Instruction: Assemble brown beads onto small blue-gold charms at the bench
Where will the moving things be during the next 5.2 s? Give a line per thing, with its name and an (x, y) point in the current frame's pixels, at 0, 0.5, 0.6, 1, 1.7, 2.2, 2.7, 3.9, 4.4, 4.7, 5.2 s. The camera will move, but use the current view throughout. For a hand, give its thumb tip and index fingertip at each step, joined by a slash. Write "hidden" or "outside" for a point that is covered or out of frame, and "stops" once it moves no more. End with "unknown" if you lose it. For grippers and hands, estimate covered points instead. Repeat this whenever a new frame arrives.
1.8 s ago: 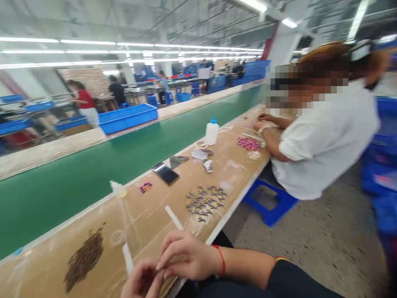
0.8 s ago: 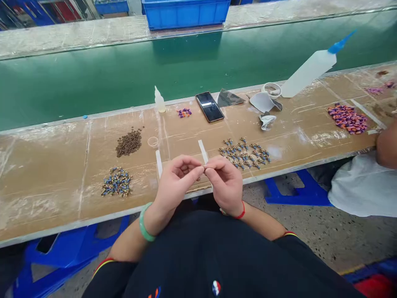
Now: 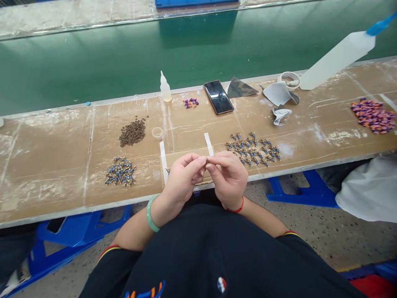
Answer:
left hand: (209, 158)/(198, 171) (212, 157)/(200, 170) (212, 159)/(201, 170) (212, 159)/(204, 172) (196, 157)/(188, 165) (198, 156)/(195, 161) (194, 160)/(193, 164) (184, 161)/(185, 159) (181, 162)/(182, 163) (184, 164)/(180, 166) (179, 163)/(172, 168)
right hand: (207, 163)/(204, 162) (207, 165)/(206, 162) (208, 164)/(206, 162) (210, 163)/(207, 163) (198, 160)/(195, 161) (201, 162)/(196, 155) (201, 167)/(195, 162) (190, 161)/(186, 158) (193, 162)/(182, 158) (191, 163)/(182, 162) (189, 166)/(177, 163)

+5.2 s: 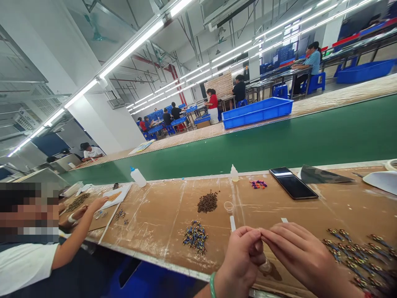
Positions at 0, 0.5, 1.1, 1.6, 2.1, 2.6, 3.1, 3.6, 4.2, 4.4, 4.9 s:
left hand: (262, 232)/(252, 241) (262, 232)/(254, 243) (258, 228)/(251, 234) (256, 226)/(248, 234) (257, 224)/(249, 235) (258, 220)/(246, 234) (257, 222)/(252, 236) (252, 224)/(255, 229) (253, 227)/(255, 227) (255, 228)/(256, 228) (258, 231)/(252, 237)
right hand: (271, 241)/(258, 234) (265, 232)/(261, 236) (261, 230)/(256, 230) (258, 229)/(255, 229) (263, 226)/(256, 228) (262, 224)/(257, 226) (260, 224)/(255, 225) (257, 219)/(254, 222) (259, 222)/(252, 225) (257, 222)/(255, 227) (259, 230)/(257, 234)

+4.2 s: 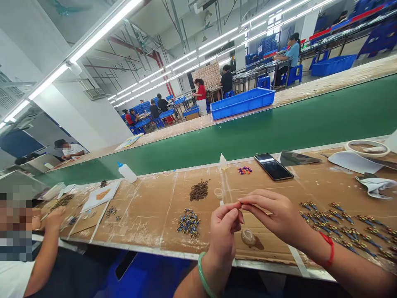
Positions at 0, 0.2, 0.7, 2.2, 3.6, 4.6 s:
left hand: (240, 208)/(241, 208) (242, 209)/(243, 209) (244, 211)/(240, 217) (223, 208)/(225, 208) (199, 198)/(202, 201) (218, 195)/(218, 197)
right hand: (245, 203)/(239, 206) (243, 203)/(241, 208) (245, 210)/(243, 214) (242, 205)/(239, 206) (219, 190)/(222, 189) (220, 191)/(223, 191)

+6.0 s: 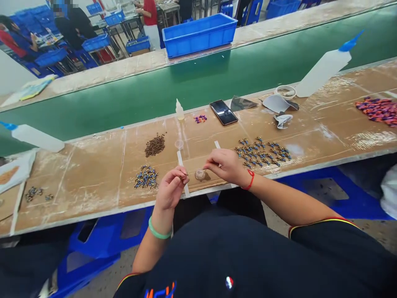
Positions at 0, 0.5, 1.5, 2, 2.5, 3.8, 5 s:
thin wooden toothpick: hidden hidden (197, 189) (198, 191) (198, 193) (200, 172) (193, 178)
left hand: (180, 179)/(181, 178) (180, 183)/(183, 182) (188, 193)/(190, 188) (188, 194)/(190, 189) (189, 194)/(191, 189) (179, 185)/(181, 183) (183, 185)/(184, 183)
right hand: (201, 166)/(210, 169) (194, 168)/(204, 170) (206, 191)/(211, 193) (208, 195)/(211, 195) (207, 196)/(212, 196) (204, 163)/(222, 170) (201, 172)/(210, 185)

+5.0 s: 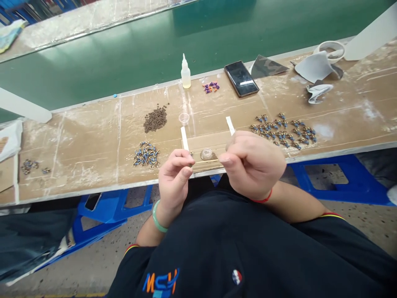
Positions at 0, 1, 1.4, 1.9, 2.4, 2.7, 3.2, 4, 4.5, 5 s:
small blue-gold charm: (192, 154) (192, 154) (192, 154) (192, 154) (192, 154) (192, 154) hidden hidden (152, 168) (157, 175)
thin wooden toothpick: (207, 161) (207, 165) (229, 130) (161, 121) (184, 114) (185, 112) hidden hidden (146, 174) (152, 170)
tiny brown bead: (191, 166) (196, 166) (190, 163) hidden hidden hidden hidden hidden hidden (153, 176)
left hand: (192, 167)/(192, 164) (195, 169)/(197, 164) (188, 165)/(190, 163) (180, 155)/(183, 156) (157, 151)/(161, 149) (152, 150)/(154, 148) (146, 157)/(150, 155) (135, 171)/(139, 167) (146, 176)/(145, 171) (155, 179)/(156, 173)
right hand: (221, 154)/(229, 170) (211, 160)/(225, 174) (245, 122)/(237, 135) (168, 119)/(179, 131) (183, 111)/(194, 117) (185, 111)/(188, 110) (190, 154)/(185, 156) (168, 168)/(156, 171) (145, 166)/(159, 168) (143, 169)/(163, 164)

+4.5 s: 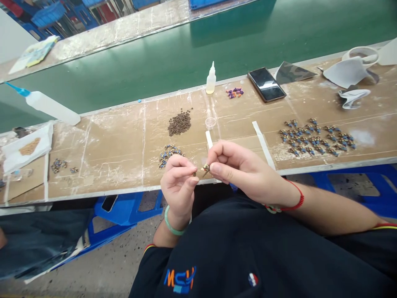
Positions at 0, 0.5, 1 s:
small blue-gold charm: (207, 169) (209, 177) (209, 173)
thin wooden toothpick: (204, 175) (212, 171) (213, 170)
left hand: (196, 177)/(196, 172) (206, 180)/(206, 175) (204, 177)/(208, 169)
right hand: (207, 166)/(214, 169) (208, 169)/(220, 165) (211, 163)/(226, 163)

